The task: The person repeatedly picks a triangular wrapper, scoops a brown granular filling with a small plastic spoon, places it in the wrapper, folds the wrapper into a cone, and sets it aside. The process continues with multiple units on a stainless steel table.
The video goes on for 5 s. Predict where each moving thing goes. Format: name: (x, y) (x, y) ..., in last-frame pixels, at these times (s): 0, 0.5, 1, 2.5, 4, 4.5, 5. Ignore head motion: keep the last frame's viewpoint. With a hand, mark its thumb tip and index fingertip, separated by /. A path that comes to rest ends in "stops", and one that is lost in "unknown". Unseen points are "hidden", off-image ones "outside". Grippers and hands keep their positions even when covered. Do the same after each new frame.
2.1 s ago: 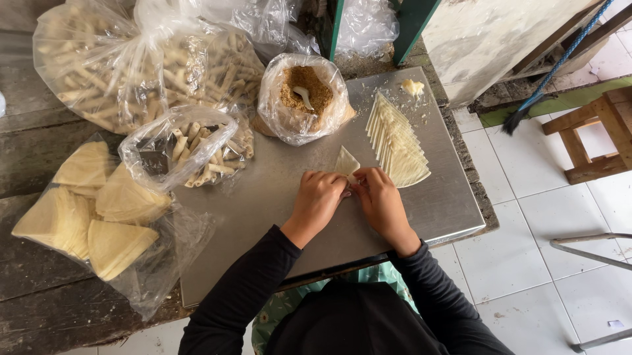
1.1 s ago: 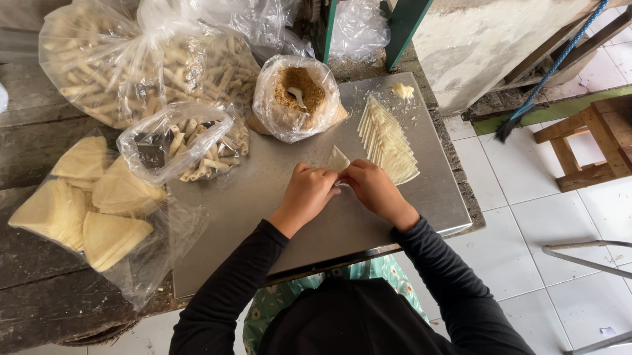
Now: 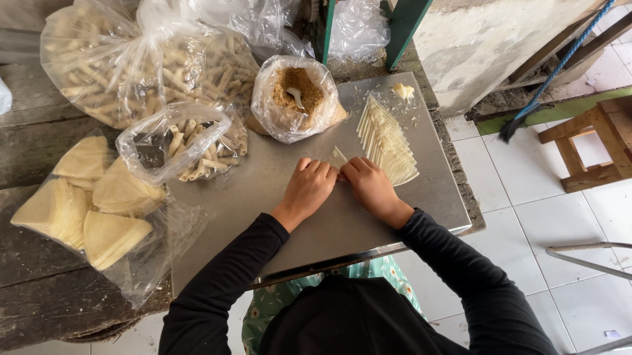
small plastic spoon: (295, 96) (295, 96) (295, 96) (295, 96) (295, 96) (294, 82) (296, 80)
triangular pastry wrapper: (339, 164) (338, 164) (338, 168) (186, 118) hidden hidden hidden
triangular pastry wrapper: hidden hidden hidden (395, 174) (350, 168) stops
left hand: (333, 175)/(330, 176) (335, 172)/(330, 170) (336, 171)/(333, 168) (180, 127)/(171, 131) (335, 173)/(334, 164) (335, 177)/(334, 166) (332, 181)/(333, 152)
right hand: (342, 177)/(346, 174) (344, 172)/(346, 167) (343, 171)/(345, 166) (408, 163)/(413, 158) (332, 131)/(334, 120) (299, 78)/(298, 73) (302, 78)/(302, 72)

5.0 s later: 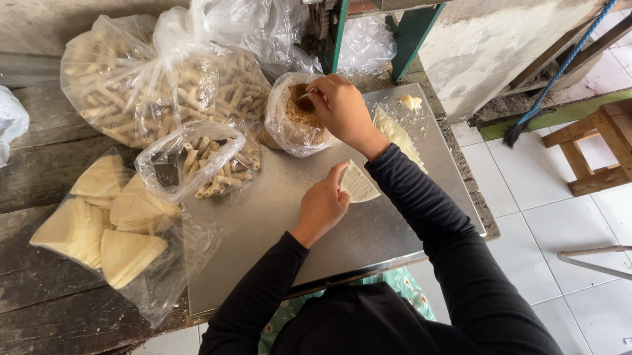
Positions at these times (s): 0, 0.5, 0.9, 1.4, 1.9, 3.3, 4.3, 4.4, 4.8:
small plastic spoon: (304, 97) (322, 95) (362, 115) (368, 187) (375, 193) (307, 117) stops
left hand: (342, 195)/(343, 166) (347, 190)/(343, 177) (343, 193)/(340, 177) (342, 192)/(339, 176) (345, 192)/(340, 176) (350, 189)/(344, 179) (349, 189)/(344, 180) (349, 189)/(345, 179) (345, 199)/(347, 195)
right hand: (312, 96)/(311, 90) (344, 71)/(337, 77) (398, 98)/(387, 105) (393, 188)/(388, 184) (398, 209)/(397, 204) (373, 193)/(382, 189) (361, 197)/(356, 187) (362, 198)/(355, 188) (354, 205)/(352, 192)

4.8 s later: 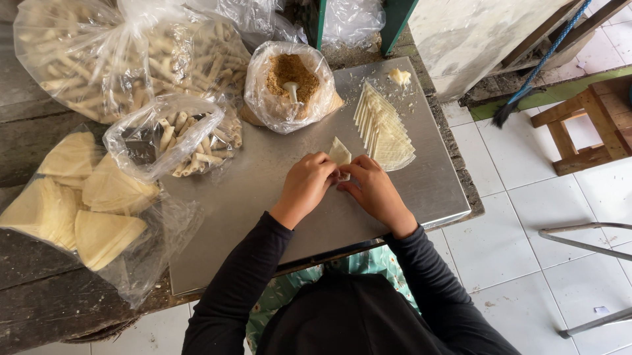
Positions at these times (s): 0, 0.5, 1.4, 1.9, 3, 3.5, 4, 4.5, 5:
left hand: (333, 179)/(335, 174) (333, 165)/(330, 161) (338, 167)/(332, 166) (337, 163)/(332, 162) (342, 159)/(335, 155) (151, 121)/(139, 124) (375, 175)/(378, 170) (371, 172)/(374, 169) (377, 168)/(381, 158)
right hand: (342, 185)/(341, 172) (337, 165)/(346, 161) (347, 165)/(347, 159) (344, 162)/(346, 156) (350, 122)/(353, 118) (396, 149)/(397, 146) (387, 170)/(387, 165) (391, 162)/(393, 158) (404, 142)/(403, 141)

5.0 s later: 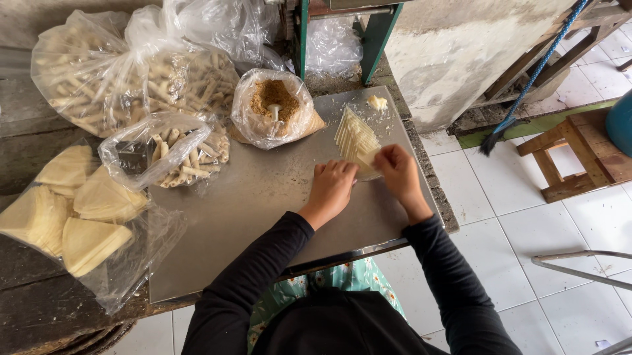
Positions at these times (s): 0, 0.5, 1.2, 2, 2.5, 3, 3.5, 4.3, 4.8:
small plastic spoon: (275, 111) (275, 111) (286, 103) (298, 92) (336, 153) (327, 178) (324, 190) (264, 117) (264, 117)
triangular pastry wrapper: (367, 164) (318, 163) (321, 178) stops
left hand: (353, 178)/(357, 169) (313, 159)/(316, 164) (307, 176)/(303, 169) (308, 180)/(303, 171) (302, 183)/(300, 171) (301, 183)/(300, 170) (302, 181)/(301, 169) (308, 183)/(304, 171) (311, 182)/(308, 178)
right hand: (378, 155)/(377, 154) (324, 161)/(323, 152) (278, 83)/(281, 83) (330, 74)/(319, 81) (370, 138)/(358, 142) (353, 175)/(345, 173) (351, 206)/(343, 196) (293, 121)/(293, 100) (342, 189)/(336, 184)

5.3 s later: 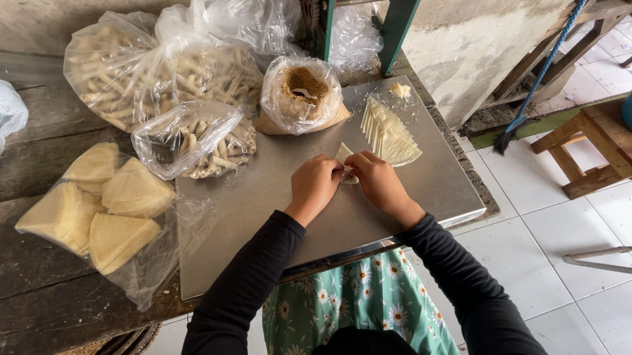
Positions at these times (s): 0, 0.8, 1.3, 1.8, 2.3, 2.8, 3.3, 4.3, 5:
right hand: (352, 170)/(348, 162) (356, 164)/(354, 161) (367, 170)/(364, 167) (350, 171)/(348, 169) (348, 175)/(347, 169) (349, 170)/(352, 167) (344, 168)/(353, 164) (350, 167)/(351, 161) (348, 162)/(348, 158)

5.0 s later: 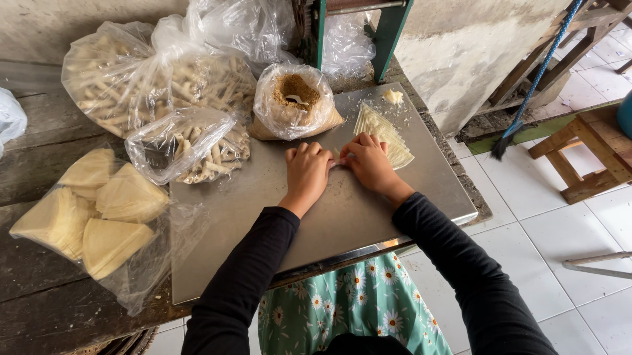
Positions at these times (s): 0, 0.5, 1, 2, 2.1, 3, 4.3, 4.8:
small plastic spoon: (294, 100) (294, 100) (294, 100) (294, 100) (294, 100) (294, 100) (301, 88) (317, 82)
triangular pastry wrapper: (337, 161) (335, 155) (333, 137) hidden hidden hidden hidden hidden
triangular pastry wrapper: hidden hidden hidden (386, 158) (387, 155) (347, 158) stops
left hand: (334, 161)/(330, 161) (330, 147)/(320, 146) (332, 138)/(321, 139) (377, 169)/(378, 157) (377, 167)/(376, 154) (335, 155)/(326, 154) (331, 158)/(327, 153) (327, 160)/(325, 153)
right hand: (342, 162)/(341, 159) (336, 149)/(344, 140) (365, 113)/(366, 113) (386, 162)/(388, 158) (386, 149)/(388, 148) (335, 122)/(338, 107) (311, 56)/(312, 70) (347, 58)/(338, 68)

